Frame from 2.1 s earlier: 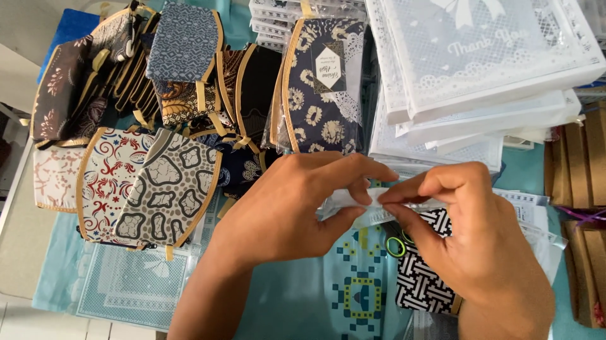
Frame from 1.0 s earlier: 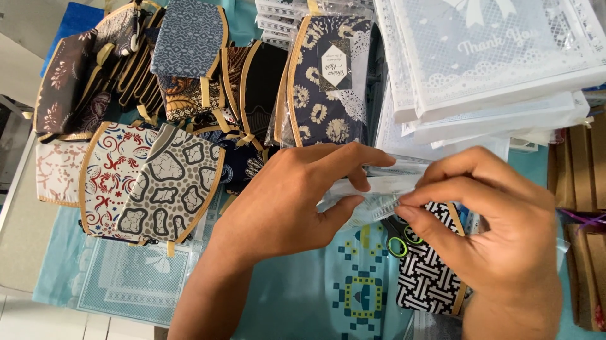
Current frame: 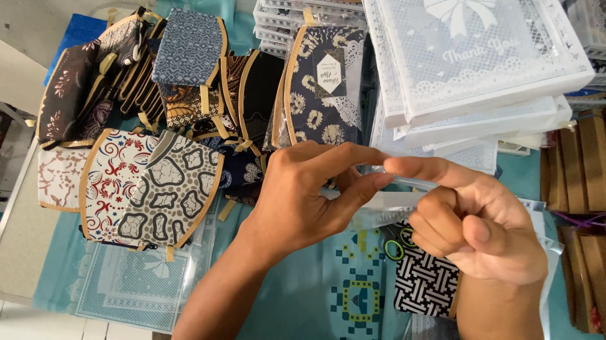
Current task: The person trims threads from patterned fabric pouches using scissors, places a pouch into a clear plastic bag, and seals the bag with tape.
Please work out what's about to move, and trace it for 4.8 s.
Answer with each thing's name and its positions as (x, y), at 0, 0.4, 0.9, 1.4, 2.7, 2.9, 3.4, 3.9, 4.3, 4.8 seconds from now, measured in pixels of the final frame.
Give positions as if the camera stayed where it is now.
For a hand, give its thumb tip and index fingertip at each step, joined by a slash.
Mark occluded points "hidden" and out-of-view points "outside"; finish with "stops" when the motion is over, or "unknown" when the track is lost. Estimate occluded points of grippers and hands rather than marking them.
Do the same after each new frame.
left hand: (387, 181)/(384, 164) (386, 176)/(390, 158) (377, 166)/(379, 165) (383, 173)/(384, 176) (364, 193)/(387, 164) (365, 189)/(387, 169) (362, 183)/(382, 164) (365, 190)/(387, 170) (361, 188)/(383, 167) (359, 190)/(384, 168)
right hand: (464, 222)/(390, 160) (464, 224)/(387, 164) (445, 232)/(383, 151) (411, 185)/(414, 172) (390, 186)/(392, 205) (388, 182)/(391, 197) (387, 210)/(386, 202) (387, 186)/(394, 186) (385, 196)/(405, 148) (388, 189)/(391, 192)

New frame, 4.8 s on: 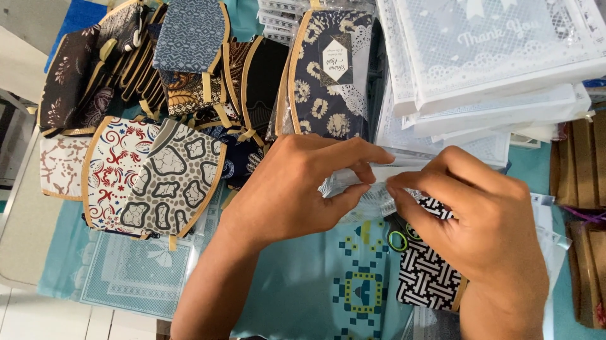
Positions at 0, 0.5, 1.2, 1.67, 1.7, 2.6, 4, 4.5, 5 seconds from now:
clear plastic box with white lace print: (381, 194) (385, 197) (389, 211) (394, 211) (394, 211) (388, 195) (381, 206) (383, 208) (383, 211)
left hand: (364, 182)/(391, 159) (371, 195)/(403, 134) (384, 207)/(429, 171) (386, 209)/(435, 169) (386, 208)/(435, 169) (361, 189)/(388, 144) (376, 227)/(371, 184) (376, 225)/(371, 181) (379, 232)/(375, 186)
right hand: (393, 182)/(397, 185) (394, 182)/(420, 145) (418, 171)/(418, 178) (415, 186)/(422, 188) (413, 193)/(423, 189) (406, 200)/(422, 176) (386, 224)/(381, 220) (386, 227)/(383, 223) (389, 206)/(388, 201)

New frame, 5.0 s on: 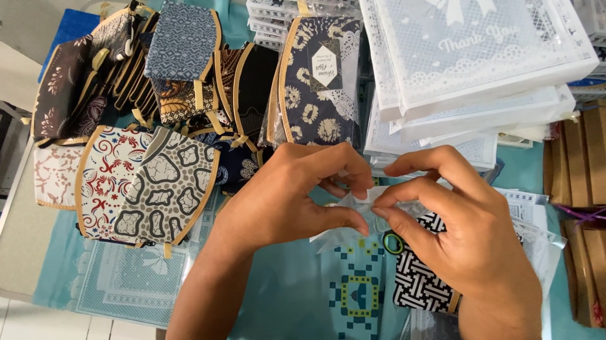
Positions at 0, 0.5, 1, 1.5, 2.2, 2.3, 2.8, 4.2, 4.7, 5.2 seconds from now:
left hand: (372, 234)/(367, 189) (371, 226)/(362, 189) (370, 223)/(357, 186) (357, 272)/(383, 145) (353, 297)/(394, 130) (364, 311)/(406, 137) (385, 291)/(407, 152) (362, 192)/(383, 184) (361, 193)/(383, 184) (377, 209)/(392, 167)
right hand: (382, 208)/(381, 203) (380, 195)/(385, 199) (366, 209)/(371, 181) (367, 211)/(373, 180) (387, 168)/(414, 159) (391, 161)/(400, 166) (430, 175)/(434, 175) (402, 190)/(405, 187) (393, 218)/(399, 192) (395, 205)/(397, 190)

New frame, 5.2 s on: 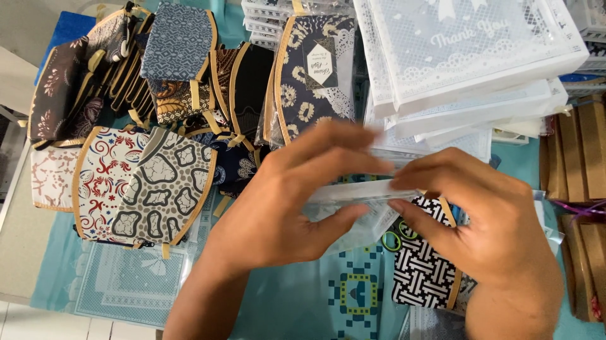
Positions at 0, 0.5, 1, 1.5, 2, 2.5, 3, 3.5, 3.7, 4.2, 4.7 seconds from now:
clear plastic box with white lace print: (362, 210) (364, 207) (370, 215) (371, 217) (363, 225) (359, 228) (388, 188) (392, 203) (406, 190) (408, 211) (398, 240)
left hand: (372, 208)/(385, 166) (356, 207)/(400, 138) (361, 219)/(409, 138) (356, 217)/(413, 144) (347, 217)/(414, 146) (352, 215)/(400, 141) (339, 212)/(350, 153) (356, 219)/(366, 184) (341, 212)/(346, 161) (381, 224)/(343, 180) (405, 248)/(398, 206)
right hand: (390, 204)/(392, 189) (389, 190)/(397, 175) (387, 180)/(390, 187) (392, 182)/(404, 191) (393, 186)/(401, 192) (376, 237)/(390, 204) (454, 207)/(495, 174) (457, 204)/(538, 196) (492, 187)/(522, 152) (444, 227)/(508, 201) (429, 230)/(487, 208)

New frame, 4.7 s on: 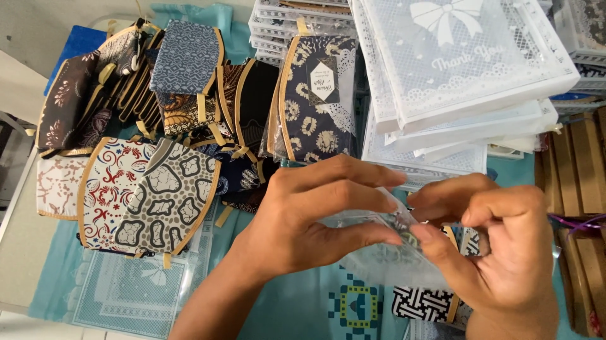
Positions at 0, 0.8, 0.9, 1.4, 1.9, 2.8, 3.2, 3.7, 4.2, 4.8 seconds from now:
clear plastic box with white lace print: (393, 241) (399, 239) (399, 238) (385, 230) (370, 219) (382, 212) (391, 221) (389, 213) (398, 207) (401, 216)
left hand: (399, 247)/(392, 208) (408, 265)/(411, 254) (406, 259)/(411, 251) (398, 244)/(399, 236) (377, 225)/(371, 199) (363, 196)/(384, 176) (374, 211)/(377, 186) (361, 189)/(366, 192) (370, 196)/(375, 196) (373, 205)/(379, 201)
right hand: (422, 234)/(474, 212) (420, 229)/(498, 227) (426, 246)/(502, 248) (426, 247)/(507, 274) (410, 232)/(460, 236) (395, 228)/(432, 187) (402, 221)/(437, 193) (405, 226)/(426, 225) (419, 204)/(431, 208) (415, 206)/(430, 204)

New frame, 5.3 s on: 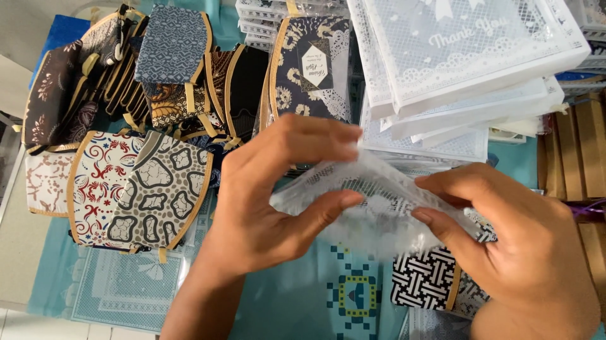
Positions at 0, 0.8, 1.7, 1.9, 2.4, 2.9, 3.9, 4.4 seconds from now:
clear plastic box with white lace print: (374, 203) (369, 232) (373, 253) (372, 259) (365, 270) (371, 251) (352, 187) (369, 208)
left hand: (363, 197)/(349, 154) (352, 227)/(376, 135) (288, 277)/(384, 139) (301, 269)/(387, 138) (260, 203)/(368, 123) (351, 239)/(356, 151) (297, 148)/(286, 143) (321, 160)/(312, 161)
right hand: (419, 213)/(423, 184) (386, 227)/(366, 196) (389, 189)/(393, 194) (391, 196)/(394, 195) (399, 201)/(403, 199) (441, 199)/(442, 193) (459, 200)/(515, 215) (457, 194)/(508, 176)

